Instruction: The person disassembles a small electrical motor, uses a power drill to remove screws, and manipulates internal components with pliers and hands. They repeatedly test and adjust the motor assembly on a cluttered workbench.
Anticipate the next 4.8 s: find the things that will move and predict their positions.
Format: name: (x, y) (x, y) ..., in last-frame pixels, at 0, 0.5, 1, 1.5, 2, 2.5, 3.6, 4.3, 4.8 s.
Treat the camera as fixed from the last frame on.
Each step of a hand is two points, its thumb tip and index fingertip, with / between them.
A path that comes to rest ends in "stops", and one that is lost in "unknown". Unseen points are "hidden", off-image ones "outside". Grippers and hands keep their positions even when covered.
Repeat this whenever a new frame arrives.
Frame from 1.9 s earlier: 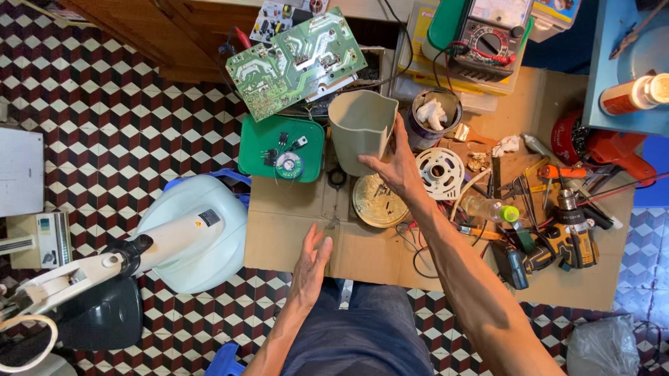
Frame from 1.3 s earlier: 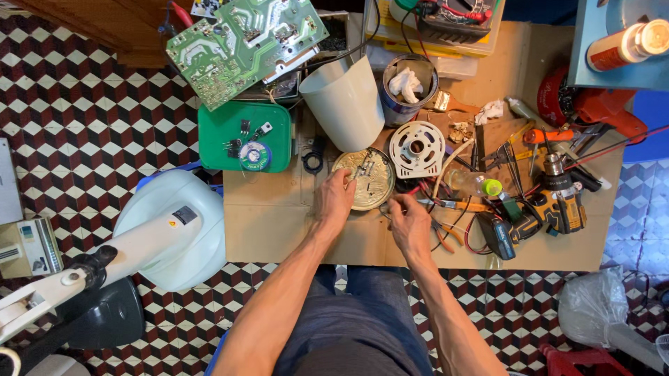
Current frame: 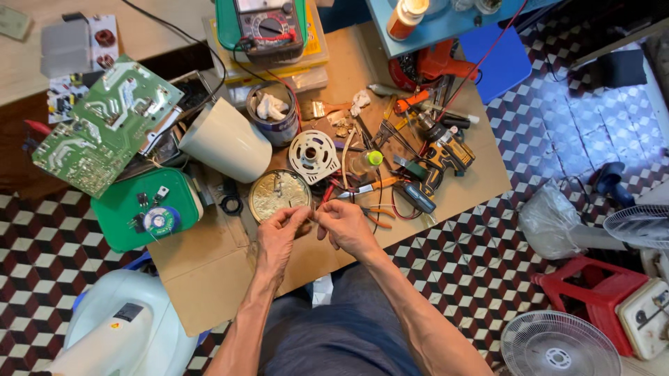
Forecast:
crumpled stained tissue: (360, 101) (360, 101) (360, 101) (360, 101) (360, 101) (348, 106) (363, 120) stops
small white tissue piece: (270, 107) (270, 107) (270, 107) (270, 107) (270, 107) (270, 107) (263, 105) (315, 131) (326, 114)
left hand: (303, 211)/(305, 210) (321, 212)/(325, 210) (353, 237)/(353, 235) (351, 228)/(351, 227) (263, 209)/(257, 212) (261, 200)/(246, 198) (266, 112)/(258, 114) (312, 129)/(312, 134) (317, 115)/(312, 116)
right hand: (317, 214)/(318, 218) (428, 183)/(420, 187) (440, 190)/(446, 181) (446, 171)/(417, 175) (392, 121)/(385, 118) (342, 106)/(347, 103) (362, 115)/(363, 111) (348, 71)/(314, 73) (367, 100)/(331, 99)

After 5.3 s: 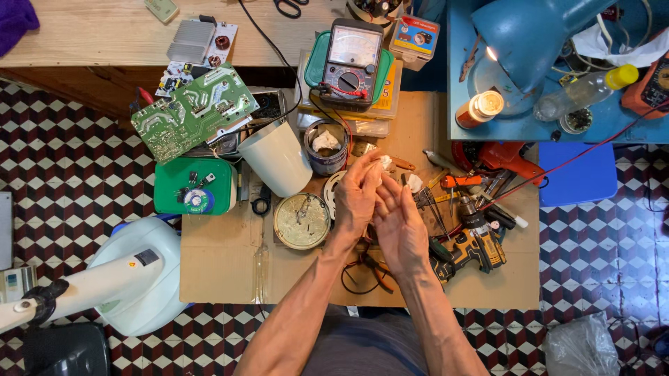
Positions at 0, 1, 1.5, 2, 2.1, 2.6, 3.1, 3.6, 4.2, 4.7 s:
yellow and black cordless drill: (473, 249) (473, 249) (473, 249) (473, 249) (473, 249) (473, 249) (473, 249) (470, 242) (479, 277) (410, 302)
small white tissue piece: (383, 162) hidden hidden hidden hidden hidden (429, 193) (405, 171) (382, 149) (382, 149)
left hand: (374, 170)/(376, 154) (434, 223)/(442, 182) (441, 154)/(442, 140) (465, 244)/(462, 216) (454, 218)/(440, 189) (417, 179)/(423, 163) (427, 198)/(423, 194) (367, 167)/(367, 159) (256, 248)/(252, 241) (255, 234)/(254, 232)
right hand: (408, 190)/(380, 176) (460, 190)/(442, 166) (476, 240)/(449, 199) (498, 213)/(490, 184) (472, 218)/(448, 193) (439, 214)/(421, 191) (477, 207)/(479, 197) (450, 246)/(455, 249) (456, 282)/(468, 279) (389, 297)/(390, 284)

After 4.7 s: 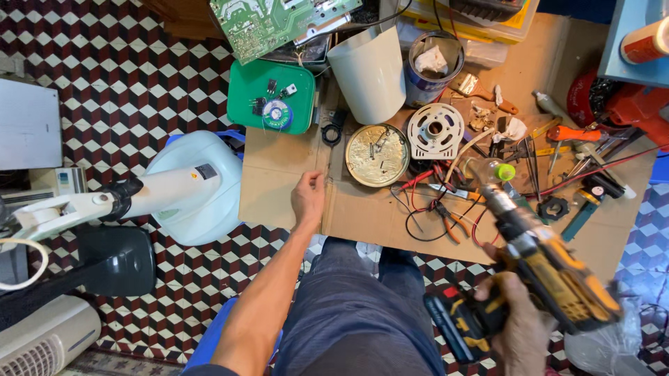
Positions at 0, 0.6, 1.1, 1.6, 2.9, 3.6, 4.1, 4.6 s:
yellow and black cordless drill: (533, 284) (485, 294) (520, 303) (516, 309) outside (264, 233) (171, 248) (111, 278)
long metal screw: hidden hidden (368, 154) (308, 200) (103, 254) (40, 205) (9, 263) outside
left hand: (321, 176)/(319, 174) (372, 157)/(367, 153) (368, 150)/(364, 150) (301, 216)/(305, 197) (103, 268)/(116, 249) (38, 221)/(56, 189) outside/(19, 253) outside/(9, 253)
right hand: (505, 274)/(500, 258) (459, 285)/(465, 268) (486, 303)/(485, 287) (468, 321)/(447, 281) outside/(266, 333) (266, 243)/(261, 190) (194, 251)/(189, 217) (149, 260)/(147, 228)

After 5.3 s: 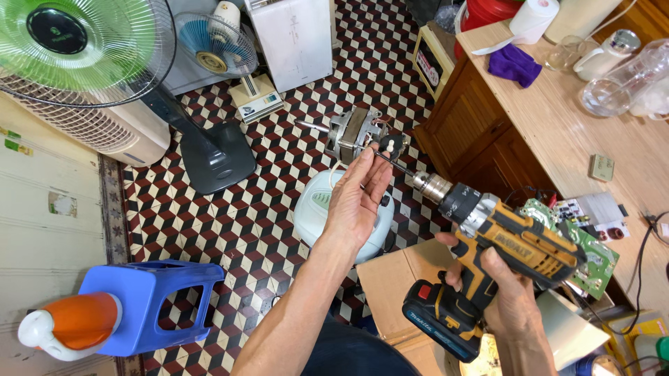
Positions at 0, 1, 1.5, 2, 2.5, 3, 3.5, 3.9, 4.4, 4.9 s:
yellow and black cordless drill: (499, 249) (447, 289) (449, 285) (449, 285) (449, 285) (449, 285) (449, 285) (449, 285) (449, 285) (467, 260)
metal fan motor: (356, 135) (356, 135) (356, 135) (356, 135) (373, 130) (375, 128) (377, 122) (371, 127) (382, 107) (382, 107)
long metal screw: (373, 150) (382, 132) (390, 146) (380, 144) (385, 145) (382, 144) (380, 141) hidden hidden hidden
left hand: (364, 155)/(373, 149) (375, 140)/(384, 142) (382, 149)/(386, 154) (364, 171)/(372, 168) (363, 162)/(378, 99) (364, 156)/(388, 107) (367, 155)/(387, 102) (374, 160)/(369, 106) (367, 248)/(372, 249) (406, 257)/(405, 258)
right hand: (485, 248)/(465, 225) (446, 291)/(448, 293) (398, 149)/(399, 142) (387, 148)/(391, 144) (388, 151)/(392, 145) (386, 148)/(390, 143) (375, 164)/(383, 141) (395, 168)/(401, 143) (444, 298)/(454, 303) (429, 300)/(445, 296)

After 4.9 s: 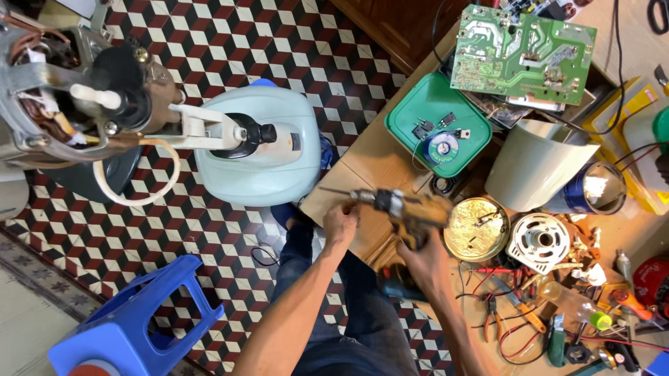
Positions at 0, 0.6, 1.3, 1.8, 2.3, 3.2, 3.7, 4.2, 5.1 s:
yellow and black cordless drill: (415, 216) outside hidden hidden hidden hidden hidden hidden hidden
metal fan motor: (47, 94) (47, 94) (81, 123) (74, 136) (76, 139) (80, 135) (79, 135) (70, 132) (73, 135)
left hand: (362, 199)/(362, 198) (319, 214)/(309, 192) (176, 172)/(112, 44) (173, 187)/(110, 56) (174, 184)/(113, 59) (172, 171)/(111, 56) (169, 171)/(108, 55) (169, 171)/(102, 54) (169, 175)/(109, 55)
right hand: (400, 242)/(417, 225) (528, 283)/(521, 246) (404, 232)/(384, 188) (389, 228)/(371, 185) (387, 231)/(372, 191) (387, 242)/(372, 197) stops

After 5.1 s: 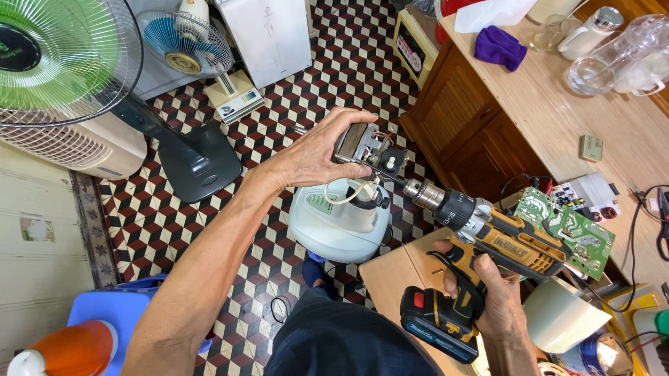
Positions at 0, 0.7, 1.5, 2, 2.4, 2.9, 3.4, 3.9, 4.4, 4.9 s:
yellow and black cordless drill: (493, 247) (490, 251) (494, 252) (494, 248) (499, 250) (490, 263) (477, 275) (462, 278) (455, 280) (450, 281)
metal fan motor: (362, 145) (360, 147) (362, 154) (361, 151) (366, 150) (364, 159) (363, 155) (356, 150) stops
left hand: (368, 181)/(376, 120) (361, 188)/(377, 123) (365, 195)/(378, 125) (366, 194)/(377, 121) (371, 193)/(363, 113) (392, 202)/(331, 133) (387, 202)/(333, 124) (373, 199)/(331, 120) stops
right hand: (479, 259)/(465, 238) (478, 261)/(462, 241) (473, 265)/(462, 241) (473, 262)/(461, 240) (483, 264)/(468, 237) (468, 271)/(458, 248) (441, 279)/(441, 255) (420, 277)/(422, 265) (410, 276)/(417, 272) (408, 275)/(414, 273)

